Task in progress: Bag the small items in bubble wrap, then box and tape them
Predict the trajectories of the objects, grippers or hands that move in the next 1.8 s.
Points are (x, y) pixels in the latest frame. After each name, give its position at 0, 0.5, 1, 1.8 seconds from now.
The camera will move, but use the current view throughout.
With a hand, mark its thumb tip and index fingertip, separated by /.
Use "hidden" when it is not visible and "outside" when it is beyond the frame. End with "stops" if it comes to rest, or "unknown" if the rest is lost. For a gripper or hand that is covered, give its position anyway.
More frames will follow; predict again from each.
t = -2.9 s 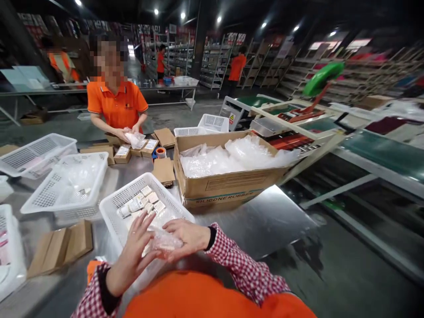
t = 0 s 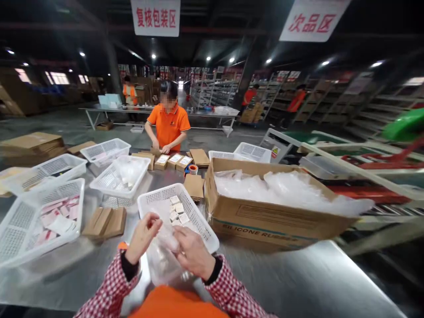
small cream product box: (205, 239) (173, 247) (175, 237) hidden
clear bubble wrap bag: (161, 231) (168, 242) (171, 238) (171, 218)
left hand: (158, 218)/(154, 217) (167, 229)/(164, 232) (166, 229)/(169, 223) (190, 242)/(192, 229)
right hand: (173, 250)/(169, 239) (172, 255)/(166, 240) (177, 242)/(177, 231) (179, 229)/(172, 225)

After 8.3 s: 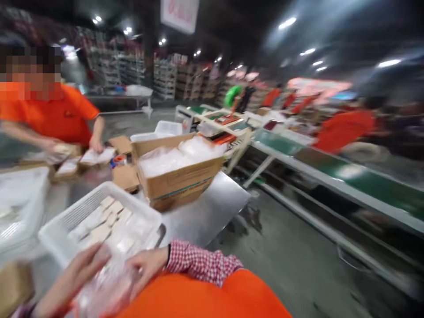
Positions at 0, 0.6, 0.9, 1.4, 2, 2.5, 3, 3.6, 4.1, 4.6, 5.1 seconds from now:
small cream product box: hidden hidden (117, 288) (113, 274) (114, 280) (120, 289) hidden hidden hidden hidden hidden
clear bubble wrap bag: (106, 287) (95, 289) (99, 266) (101, 255) (107, 261) (108, 271) (111, 274) (112, 292) (103, 267) (109, 248) (118, 247)
right hand: (130, 314)/(128, 291) (121, 305)/(105, 277) (118, 276)/(116, 257) (116, 271)/(114, 249) (131, 245)/(128, 245) (130, 274)/(124, 260) (132, 255)/(135, 245) (139, 278)/(131, 264) (123, 252)/(127, 252) (126, 235)/(121, 219) unknown

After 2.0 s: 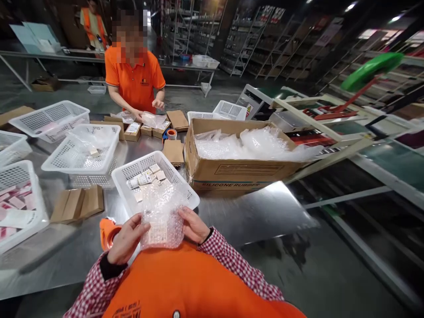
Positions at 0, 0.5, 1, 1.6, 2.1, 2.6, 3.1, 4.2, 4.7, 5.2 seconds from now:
small cream product box: (161, 231) (164, 240) hidden hidden hidden hidden hidden hidden hidden hidden
clear bubble wrap bag: (162, 216) (161, 224) (161, 226) (158, 238) (155, 217) (161, 205) (164, 207) (157, 211) stops
clear bubble wrap bag: hidden hidden hidden hidden hidden hidden hidden (219, 146) (220, 135) (221, 117)
left hand: (150, 223)/(150, 214) (150, 230)/(146, 236) (140, 230)/(134, 221) (142, 252)/(143, 249) (143, 216)/(144, 214) (159, 202)/(159, 200) (157, 200)/(156, 197) (157, 217)/(158, 213) (148, 227)/(149, 224) (141, 230)/(141, 225)
right hand: (178, 212)/(174, 210) (173, 234)/(168, 220) (176, 220)/(178, 212) (177, 239)/(171, 225) (167, 213)/(169, 214) (172, 201)/(169, 186) unknown

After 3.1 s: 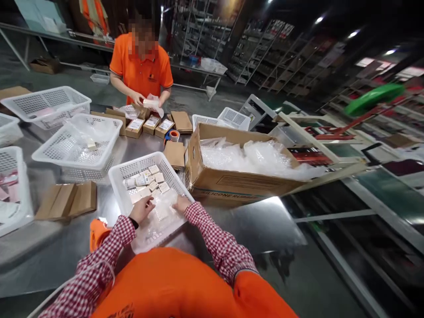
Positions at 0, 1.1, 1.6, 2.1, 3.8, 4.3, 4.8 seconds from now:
clear bubble wrap bag: (162, 215) (154, 218) (154, 218) (154, 218) hidden hidden hidden
clear bubble wrap bag: hidden (223, 155) (227, 144) (233, 127) hidden hidden (152, 207)
left hand: (155, 205)/(154, 201) (154, 224)/(154, 219) (143, 235)/(144, 231) (135, 238)/(135, 230) unknown

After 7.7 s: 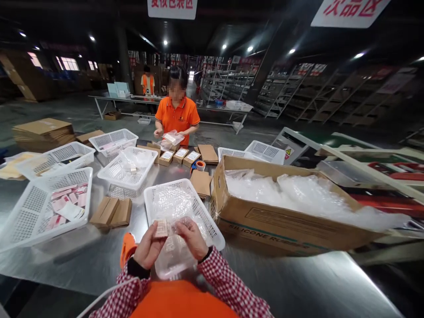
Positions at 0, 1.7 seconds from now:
clear bubble wrap bag: (174, 215) (163, 238)
right hand: (176, 226)/(176, 227) (178, 253)/(179, 245)

